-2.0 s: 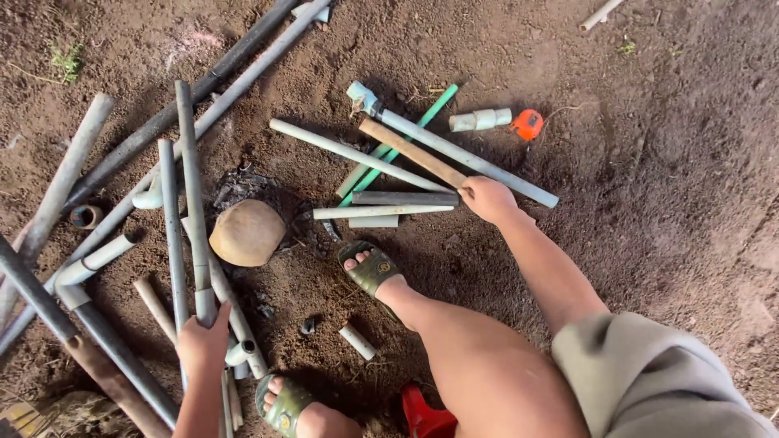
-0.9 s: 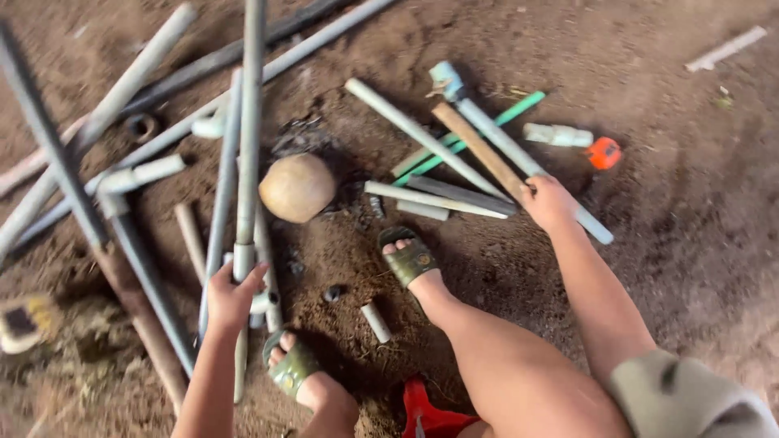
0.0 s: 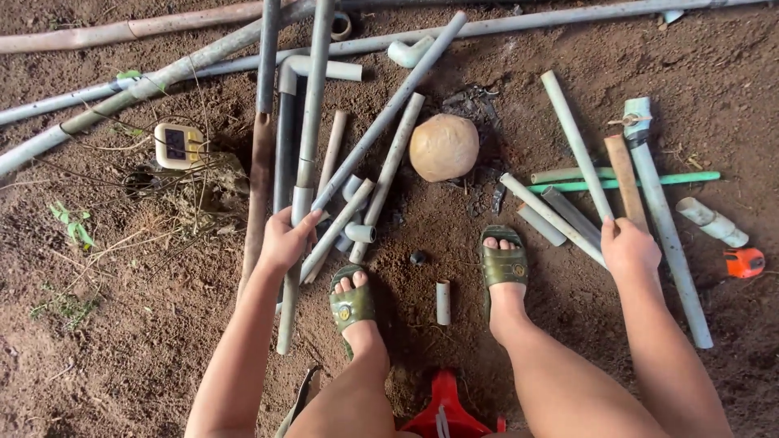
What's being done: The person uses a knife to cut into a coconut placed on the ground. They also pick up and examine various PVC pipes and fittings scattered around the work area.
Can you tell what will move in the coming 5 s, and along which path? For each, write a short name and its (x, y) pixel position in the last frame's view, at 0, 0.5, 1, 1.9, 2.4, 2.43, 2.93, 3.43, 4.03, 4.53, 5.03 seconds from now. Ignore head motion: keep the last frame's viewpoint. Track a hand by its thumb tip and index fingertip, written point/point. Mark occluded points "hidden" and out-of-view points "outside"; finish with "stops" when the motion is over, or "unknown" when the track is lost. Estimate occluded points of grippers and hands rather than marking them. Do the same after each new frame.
long gray-green PVC pipe with coupling: (307, 158) (369, 162) (380, 154) (380, 143) (382, 134) (381, 136) (388, 152) (414, 157) (394, 159) (386, 152) (386, 152)
brown wooden stick: (634, 209) (632, 235) (632, 235) (632, 235) (632, 235) (632, 235) (670, 234) (641, 231) (630, 239) stops
short dark gray pipe: (575, 220) (575, 220) (570, 233) stops
left hand: (320, 212)/(312, 229) (373, 217)/(362, 236) (386, 219)/(374, 243) (390, 214)/(382, 230) (388, 214)/(380, 233) (389, 214)/(381, 235) (399, 216)/(389, 242) (421, 206)/(405, 223) (409, 208)/(383, 210) (460, 298)/(479, 271) outside
right hand: (611, 218)/(613, 235) (606, 247)/(620, 239) (584, 276)/(596, 271) (671, 277)/(691, 262) (715, 288)/(729, 265) (718, 286)/(732, 264) (661, 261)/(659, 256) (660, 260)/(665, 258) (664, 270)/(666, 274) (663, 270)/(670, 272) (669, 268)/(675, 268)

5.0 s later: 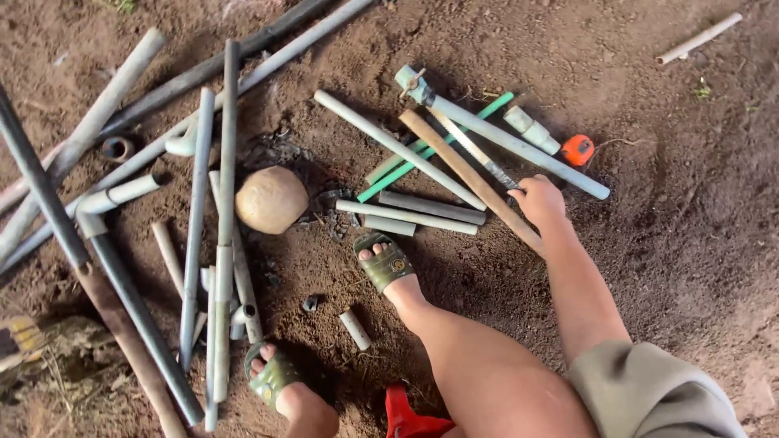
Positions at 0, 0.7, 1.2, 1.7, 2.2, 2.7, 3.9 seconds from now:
long gray-green PVC pipe with coupling: (226, 225) (226, 225) (226, 225) (226, 225) (225, 241) (239, 236) (260, 226)
thin knife with black handle: (487, 163) (487, 158) (489, 159) (483, 161) (475, 165) (473, 151) (313, 207)
left hand: outside/(658, 145) (303, 375)/(262, 363) (264, 348)/(256, 360) outside/(227, 391) (204, 270)/(182, 274) (241, 273)/(211, 271) (260, 252)/(261, 264)
right hand: (511, 194)/(519, 189) (518, 189)/(530, 191) (517, 186)/(528, 181) (508, 194)/(519, 188) (493, 197)/(507, 179) (490, 186)/(508, 179) (359, 225)/(356, 216)

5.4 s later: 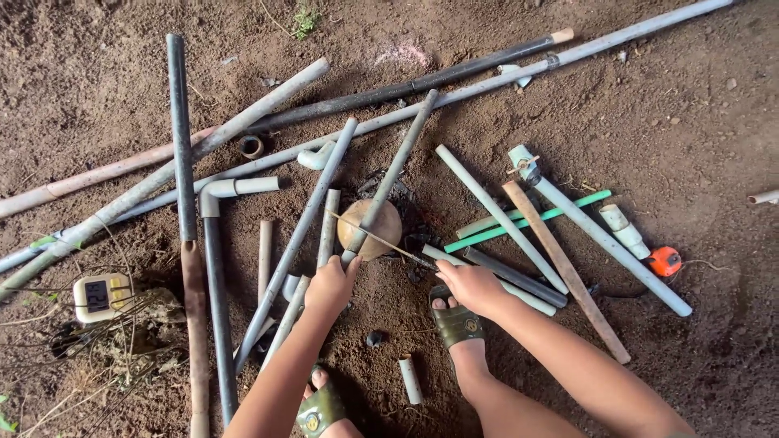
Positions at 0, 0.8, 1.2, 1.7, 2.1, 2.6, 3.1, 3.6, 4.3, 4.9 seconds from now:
thin knife with black handle: (402, 252) (393, 245) (415, 257) (421, 262) (409, 254) (420, 257) (427, 261) (412, 259) (413, 261) (406, 254)
right hand: (443, 277)/(439, 270) (436, 274)/(443, 276) (460, 288)/(456, 277) (459, 290)/(456, 279) (446, 282)/(443, 270) (463, 287)/(459, 272) (469, 292)/(465, 277) (450, 282)/(443, 271) (457, 290)/(450, 277) (450, 287)/(448, 284)

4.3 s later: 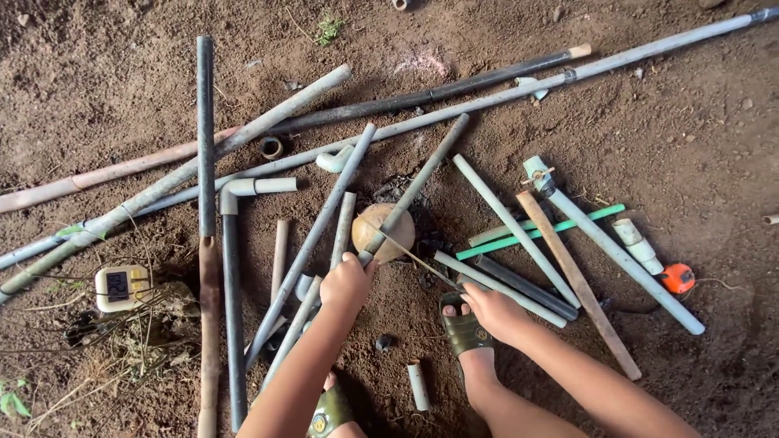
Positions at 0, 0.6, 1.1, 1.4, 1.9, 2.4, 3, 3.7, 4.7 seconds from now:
thin knife with black handle: (426, 266) (419, 260) (430, 266) (433, 269) (436, 272) (436, 270) (433, 269) (428, 263) (447, 279)
right hand: (469, 298)/(462, 284) (462, 294)/(460, 291) (481, 304)/(477, 301) (481, 304)/(479, 302) (480, 304)/(479, 300) (474, 302)/(472, 297) (476, 302)/(472, 296) (465, 295)/(467, 294) (479, 312)/(483, 307)

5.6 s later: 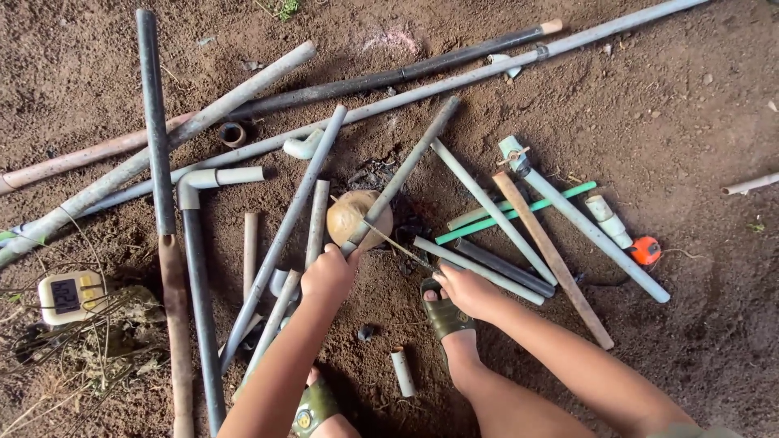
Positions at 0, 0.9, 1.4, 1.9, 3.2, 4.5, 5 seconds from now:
thin knife with black handle: (402, 249) (404, 250) (409, 250) (424, 257) (402, 242) (394, 237) (394, 237)
right hand: (441, 276)/(441, 266) (444, 275)/(443, 279) (445, 275)/(448, 283) (463, 288)/(466, 283) (436, 267)/(440, 265) (429, 264)/(437, 277) (431, 269)/(433, 263)

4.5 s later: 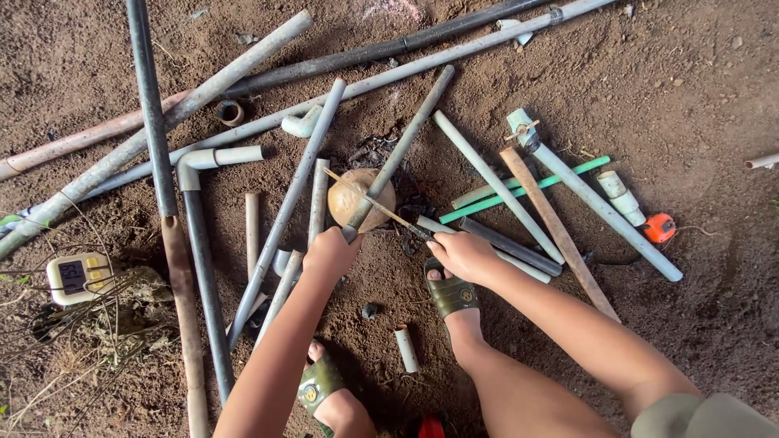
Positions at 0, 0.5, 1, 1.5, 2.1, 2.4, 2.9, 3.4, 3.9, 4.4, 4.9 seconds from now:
long gray-green PVC pipe with coupling: (354, 223) (357, 221) (354, 222) (360, 223) (361, 218) (354, 205) (354, 211) (353, 212) (353, 207) (352, 212) (354, 203)
thin knife with black handle: (397, 218) (398, 217) (395, 213) (418, 233) (388, 205) (407, 211) (390, 207) (419, 226) (416, 219) (385, 204) (401, 209)
left hand: (366, 235)/(344, 247) (364, 234)/(344, 247) (366, 235)/(344, 246) (364, 237)/(340, 245) (366, 234)/(345, 237) (359, 229)/(338, 232) (362, 229)/(337, 235) (363, 227)/(337, 234) (363, 230)/(336, 235) (360, 228)/(336, 233) (359, 225)/(335, 229)
right hand: (432, 245)/(440, 258) (435, 250)/(437, 243) (428, 247)/(436, 243) (443, 258)/(450, 251) (426, 243)/(430, 231) (434, 258)/(441, 238) (424, 251)/(429, 237) (450, 261)/(450, 250) (443, 253)/(448, 248) (420, 249)/(425, 235) (431, 261)/(435, 241)

